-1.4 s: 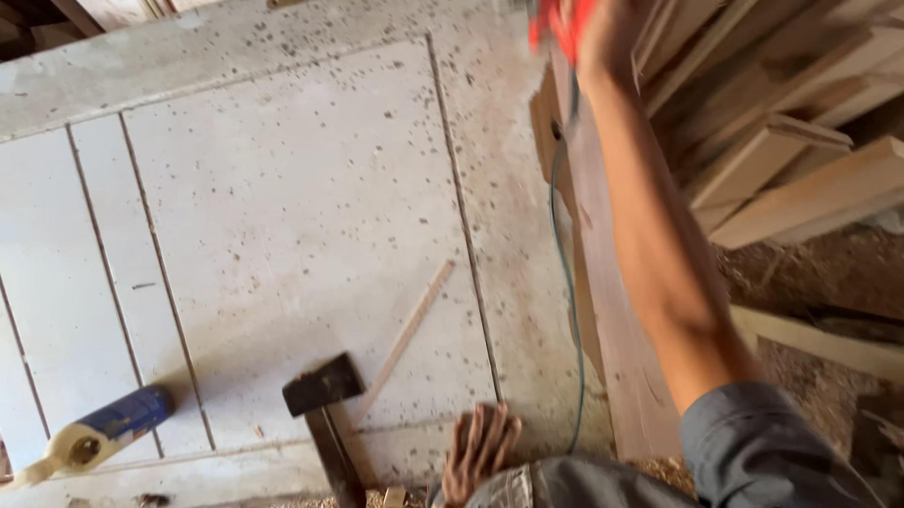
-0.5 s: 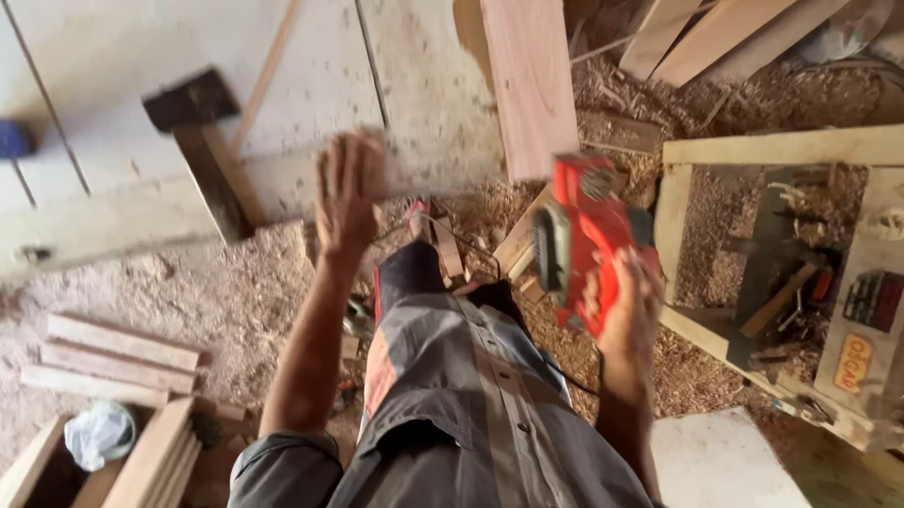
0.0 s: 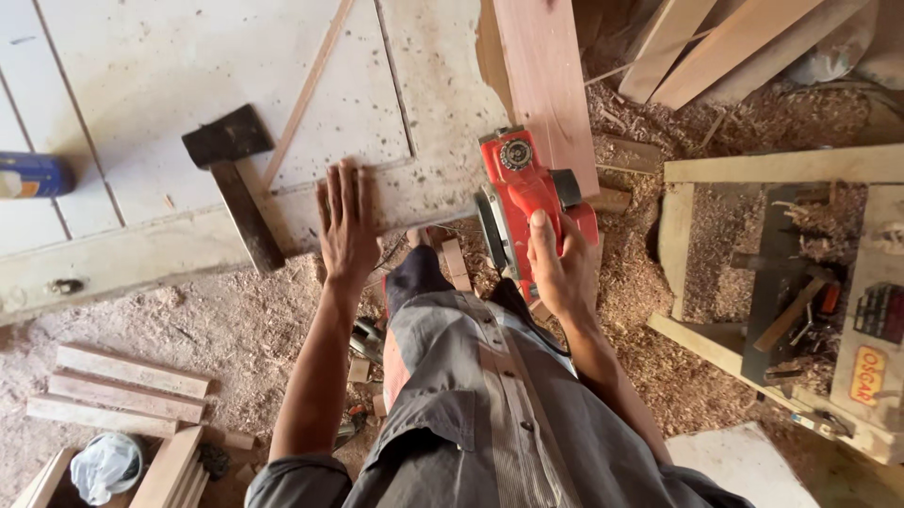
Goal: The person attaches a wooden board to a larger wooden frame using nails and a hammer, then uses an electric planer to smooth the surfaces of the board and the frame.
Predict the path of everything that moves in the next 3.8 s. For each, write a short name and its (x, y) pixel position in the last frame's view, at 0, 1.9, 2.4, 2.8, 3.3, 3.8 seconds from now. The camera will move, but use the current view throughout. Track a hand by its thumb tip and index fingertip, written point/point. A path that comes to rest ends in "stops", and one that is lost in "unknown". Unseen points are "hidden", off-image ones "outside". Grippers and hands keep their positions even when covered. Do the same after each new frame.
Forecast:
red electric planer: (534, 212) outside outside outside outside (551, 89)
left hand: (355, 222)/(357, 167) (363, 191)/(367, 160) (365, 192)/(369, 160) (363, 193)/(367, 163) (367, 188)/(368, 158) (370, 181)/(367, 142)
right hand: (541, 218)/(532, 241) outside unknown

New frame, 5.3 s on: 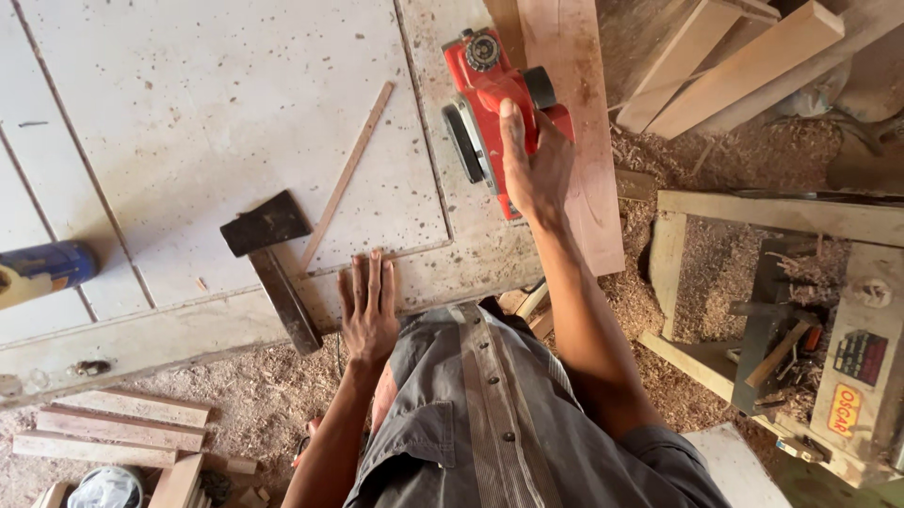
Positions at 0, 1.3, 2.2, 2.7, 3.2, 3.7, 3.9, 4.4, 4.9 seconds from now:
red electric planer: (501, 124) outside outside outside (560, 268) (509, 254) (493, 226) (470, 132) outside
left hand: (374, 296)/(385, 262) (387, 280)/(392, 256) (388, 279)/(393, 259) (401, 285)/(384, 252) (360, 279)/(359, 248) (351, 280)/(357, 244) (354, 279)/(356, 245) (373, 274)/(359, 246) (370, 270)/(364, 248)
right hand: (508, 108)/(507, 109) outside unknown

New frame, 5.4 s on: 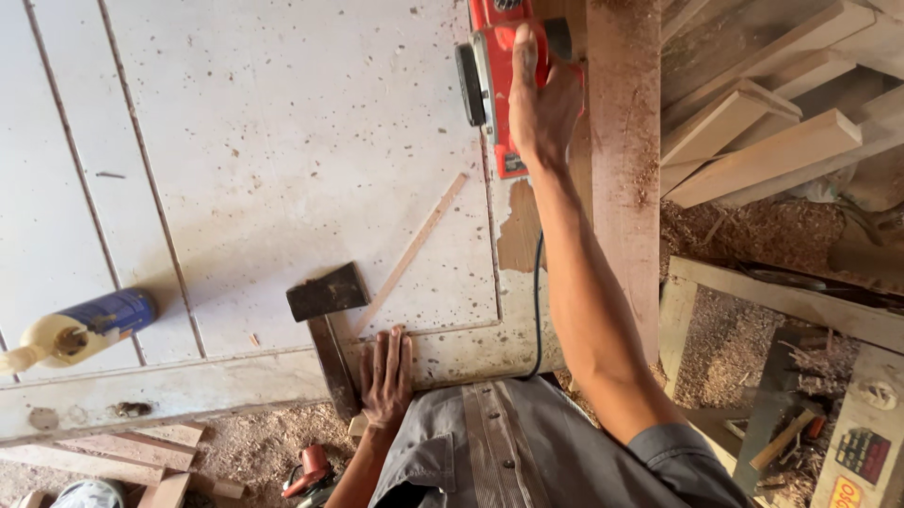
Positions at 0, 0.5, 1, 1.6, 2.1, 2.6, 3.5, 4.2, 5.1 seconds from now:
red electric planer: (511, 73) outside outside (579, 266) (725, 498) outside (638, 485) (639, 486) (640, 421)
left hand: (402, 352)/(404, 336) (404, 351)/(406, 334) (403, 348)/(401, 328) (390, 356)/(383, 331) (532, 422)/(554, 374) (579, 374)/(627, 355) (603, 426)/(633, 396) (687, 354)/(698, 309) outside
right hand: (526, 38)/(504, 49) outside outside (673, 289)/(636, 291) outside outside (640, 487)/(645, 472) (629, 443)/(634, 432) (623, 365)/(622, 365)

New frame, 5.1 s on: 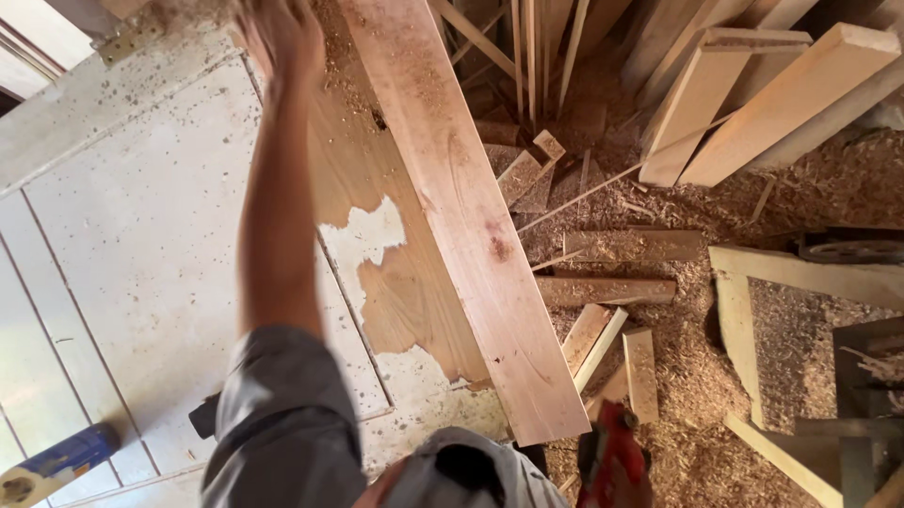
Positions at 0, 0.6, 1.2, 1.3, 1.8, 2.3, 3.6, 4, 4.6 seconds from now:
red electric planer: (614, 459) (592, 403) (611, 374) (602, 366) (617, 356) (602, 305) stops
small metal nail: (64, 340) (64, 340) (64, 340) (64, 340) (64, 340) (64, 340) (56, 314) hidden hidden
left hand: outside (512, 454)/(489, 402) (521, 449)/(499, 408) (520, 451)/(499, 408) (525, 449)/(512, 416) (476, 479)/(502, 480) (63, 339)/(62, 331) (70, 328)/(67, 328) (21, 350)/(12, 344)
right hand: (577, 390)/(589, 386) (595, 417)/(606, 410) (621, 414)/(629, 403) (613, 403)/(619, 394) (625, 395)/(636, 382) (588, 482)/(595, 483) outside outside/(423, 507) outside

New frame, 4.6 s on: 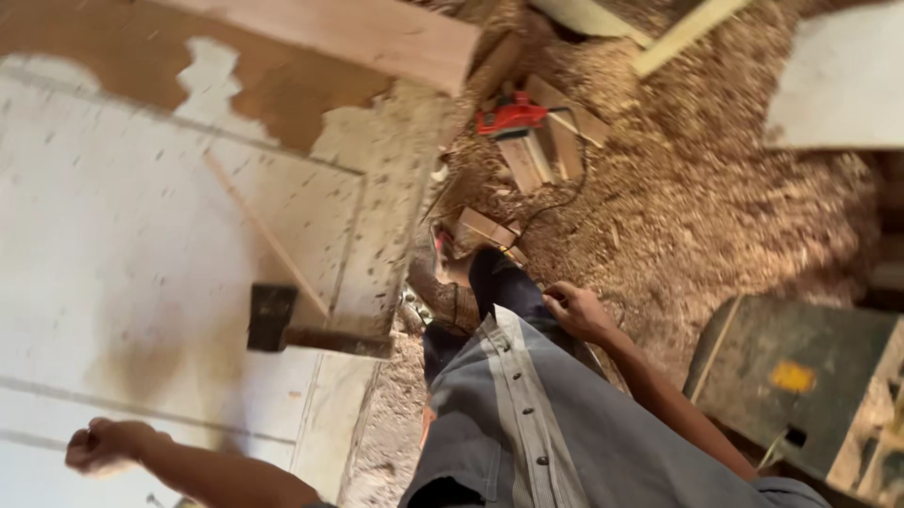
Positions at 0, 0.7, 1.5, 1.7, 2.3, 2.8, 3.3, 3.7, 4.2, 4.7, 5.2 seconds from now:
left hand: (110, 414)/(98, 411) (494, 139)/(495, 130) (343, 25)/(335, 22) outside outside outside outside outside outside outside outside
right hand: (544, 297)/(546, 294) outside outside (601, 6)/(601, 5) outside outside outside outside outside outside outside

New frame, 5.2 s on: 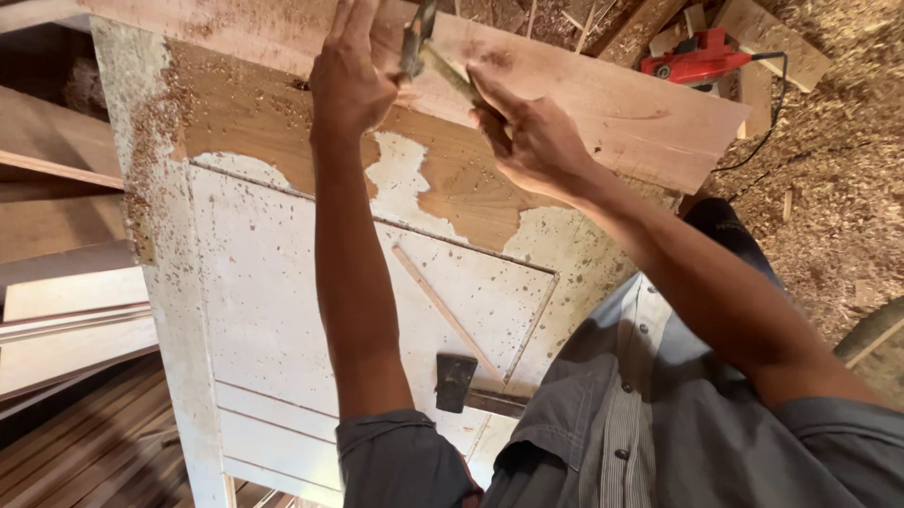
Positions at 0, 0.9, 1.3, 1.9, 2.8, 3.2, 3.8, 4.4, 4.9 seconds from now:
claw hammer with light wooden handle: (458, 80) (460, 69) (470, 57) (466, 100) (574, 235) (574, 235) (574, 235) (574, 235) (551, 212)
dark metal nail punch: hidden hidden hidden hidden hidden hidden hidden (502, 153) outside
left hand: (402, 78)/outside (391, 82)/outside (378, 83)/outside (345, 58)/outside (378, 135)/(349, 102) (517, 255)/(495, 246) (835, 134)/(819, 119) (516, 158)/(517, 153) (371, 1)/(370, 5)
right hand: (492, 104)/(480, 60) (493, 93)/(482, 52) (486, 101)/(484, 51) (491, 112)/(482, 75) (695, 177)/(688, 174) outside (897, 58)/(881, 62) (571, 185)/(578, 173) (521, 219)/(532, 203)

